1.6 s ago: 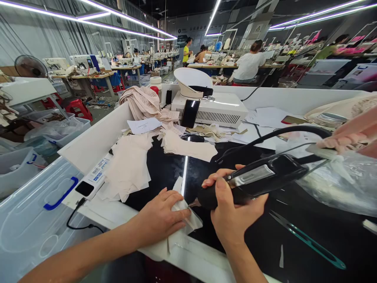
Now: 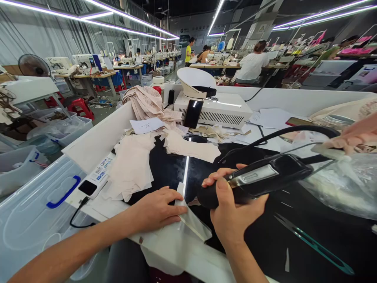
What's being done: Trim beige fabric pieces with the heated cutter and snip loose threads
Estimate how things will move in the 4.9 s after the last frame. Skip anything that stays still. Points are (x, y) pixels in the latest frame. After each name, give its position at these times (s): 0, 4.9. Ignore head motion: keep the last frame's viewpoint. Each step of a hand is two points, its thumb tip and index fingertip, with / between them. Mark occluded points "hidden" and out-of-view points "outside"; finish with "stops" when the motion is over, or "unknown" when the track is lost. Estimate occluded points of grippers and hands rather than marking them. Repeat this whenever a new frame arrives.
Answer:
black heated cutter: (254, 180) (298, 170)
teal thread snips: (315, 244) (197, 251)
left hand: (180, 217)/(186, 211) (185, 241)/(182, 238)
right hand: (215, 172)/(238, 169) (199, 244)/(182, 242)

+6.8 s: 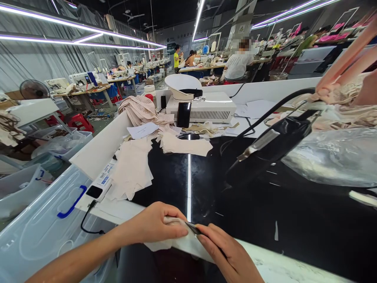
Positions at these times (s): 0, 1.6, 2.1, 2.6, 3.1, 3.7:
beige fabric piece: (177, 228) (177, 243) (178, 244) (181, 240) (179, 239) (179, 236)
left hand: (184, 233)/(186, 232) (188, 235)/(183, 241) (189, 238)/(183, 243) (185, 233)/(186, 230) (183, 226)/(184, 230) (184, 225)/(186, 231)
right hand: (200, 232)/(190, 225) (195, 233)/(182, 226) (194, 232)/(181, 229) unknown

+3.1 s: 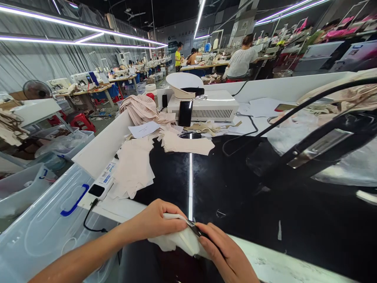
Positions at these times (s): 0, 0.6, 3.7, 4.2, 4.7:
beige fabric piece: (181, 238) (181, 235) (192, 199) (172, 187) (189, 133)
left hand: (186, 226)/(187, 229) (186, 224)/(188, 230) (188, 209)/(190, 200) (175, 176)/(172, 177) (175, 135)/(177, 136)

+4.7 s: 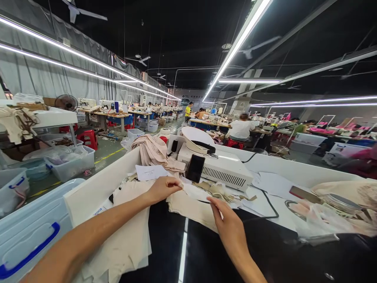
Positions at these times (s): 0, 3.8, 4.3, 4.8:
beige fabric piece: (196, 192) outside outside (190, 278)
left hand: (180, 189)/(182, 191) outside outside (167, 261)/(163, 255)

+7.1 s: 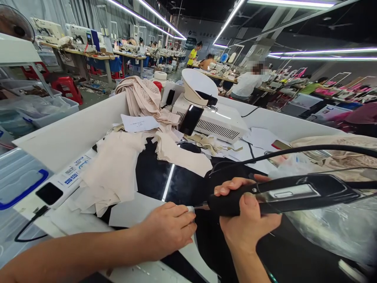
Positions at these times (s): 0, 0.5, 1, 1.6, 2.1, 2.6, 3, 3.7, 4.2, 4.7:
beige fabric piece: (162, 220) (161, 220) (160, 220) (161, 221) (160, 221) (158, 221) (156, 217) (151, 203) stops
left hand: (194, 237)/(193, 226) (191, 234)/(191, 226) (191, 235)/(190, 224) (192, 234)/(189, 224) (190, 233)/(189, 222) (189, 231)/(189, 220) (183, 221)/(185, 213) (195, 255)/(198, 240) (194, 252)/(196, 236) (191, 249)/(193, 235)
right hand: (239, 184)/(256, 177) (237, 185)/(251, 176) (238, 187)/(251, 176) (237, 185)/(253, 177) (235, 184)/(249, 177) (228, 185)/(241, 178) (248, 190)/(262, 183) (259, 219)/(280, 213) (265, 219)/(289, 214) (258, 218)/(280, 213)

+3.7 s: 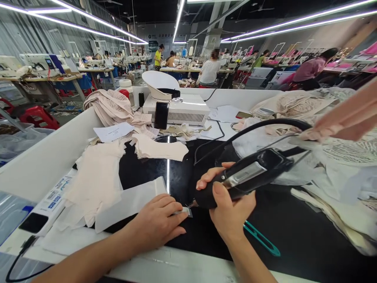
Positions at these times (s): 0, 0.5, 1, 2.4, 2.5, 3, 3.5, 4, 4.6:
black heated cutter: (245, 177) (251, 176) (243, 178) (255, 186) (258, 186) (255, 178) (237, 173) (236, 172) (249, 181)
left hand: (187, 229)/(188, 216) (186, 227)/(185, 214) (183, 226)/(184, 214) (182, 222)/(183, 214) (180, 220)/(182, 214) (178, 217)/(179, 214) (177, 208)/(179, 211) (177, 209)/(179, 212) (177, 212)/(180, 214)
right hand: (210, 176)/(224, 167) (215, 175)/(230, 166) (210, 176)/(225, 167) (217, 182)/(232, 173) (220, 182)/(233, 174) (216, 176)/(229, 167) (204, 172)/(217, 164) (201, 172)/(215, 164) (213, 179)/(228, 170)

